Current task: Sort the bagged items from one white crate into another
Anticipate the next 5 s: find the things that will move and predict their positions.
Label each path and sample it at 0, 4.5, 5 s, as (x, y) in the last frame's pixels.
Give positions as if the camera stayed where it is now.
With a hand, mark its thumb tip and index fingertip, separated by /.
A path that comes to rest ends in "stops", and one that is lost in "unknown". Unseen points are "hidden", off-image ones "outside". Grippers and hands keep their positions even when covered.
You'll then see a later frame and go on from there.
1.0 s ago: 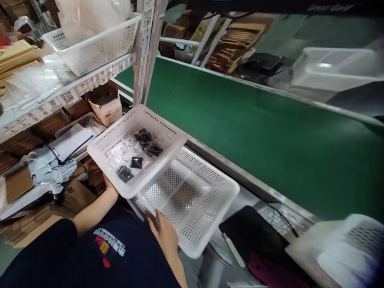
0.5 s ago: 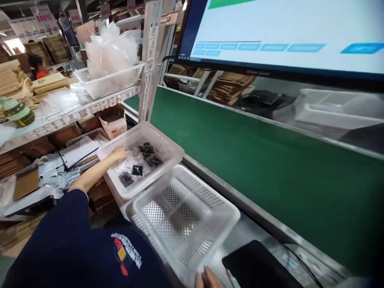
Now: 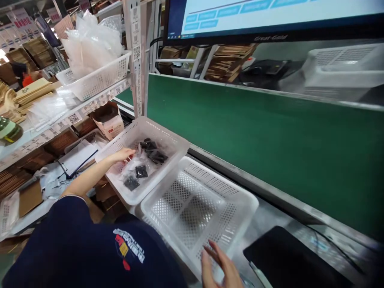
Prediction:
bagged black parts: hidden (270, 241) (192, 214)
bunch of bagged black parts: (153, 151) hidden (178, 201)
right hand: (202, 252)/(207, 238) (249, 242)/(288, 244) (187, 222)/(194, 212)

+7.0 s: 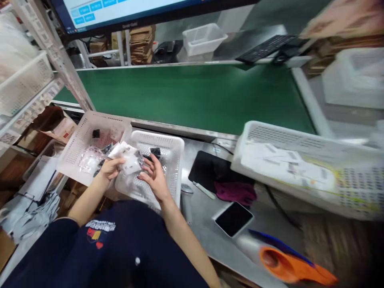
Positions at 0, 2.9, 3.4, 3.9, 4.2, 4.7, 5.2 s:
bunch of bagged black parts: (126, 158) (131, 150) (125, 160) (99, 129) (106, 132) hidden hidden
left hand: (126, 160)/(125, 154) (132, 152)/(123, 151) (138, 164)/(129, 162) (108, 135)/(104, 135) (108, 133)/(105, 135) (128, 171)/(132, 150) (106, 176)/(109, 166)
right hand: (138, 172)/(147, 154) (146, 158)/(152, 146) (156, 159)/(164, 153) (154, 166)/(172, 154) (156, 176)/(173, 164) (164, 177)/(170, 169) (157, 179)/(160, 176)

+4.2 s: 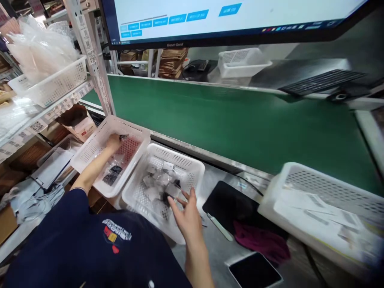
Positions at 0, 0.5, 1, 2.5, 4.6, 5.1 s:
bunch of bagged black parts: (112, 174) (113, 175) (113, 176) (142, 181) (155, 195) (155, 195)
left hand: (125, 138)/(122, 140) (139, 182)/(147, 162) (115, 181)/(119, 172) (139, 178)/(139, 175) (118, 168)/(118, 159) (107, 146)/(108, 141)
right hand: (168, 195)/(189, 187) (179, 200)/(187, 193) (171, 200)/(173, 196) (180, 189)/(196, 182) (166, 194)/(181, 184) (166, 197)/(180, 188)

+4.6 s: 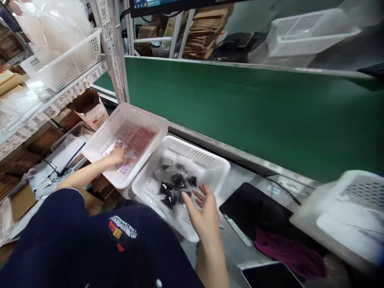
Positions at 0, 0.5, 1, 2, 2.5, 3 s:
pink printed packets: (119, 156) (121, 147) (124, 156) hidden hidden (171, 173)
left hand: (129, 159)/(130, 149) (119, 135)/(121, 129) (131, 155)/(123, 150) unknown
right hand: (182, 190)/(200, 181) (182, 194)/(198, 185) (192, 202)/(202, 196) unknown

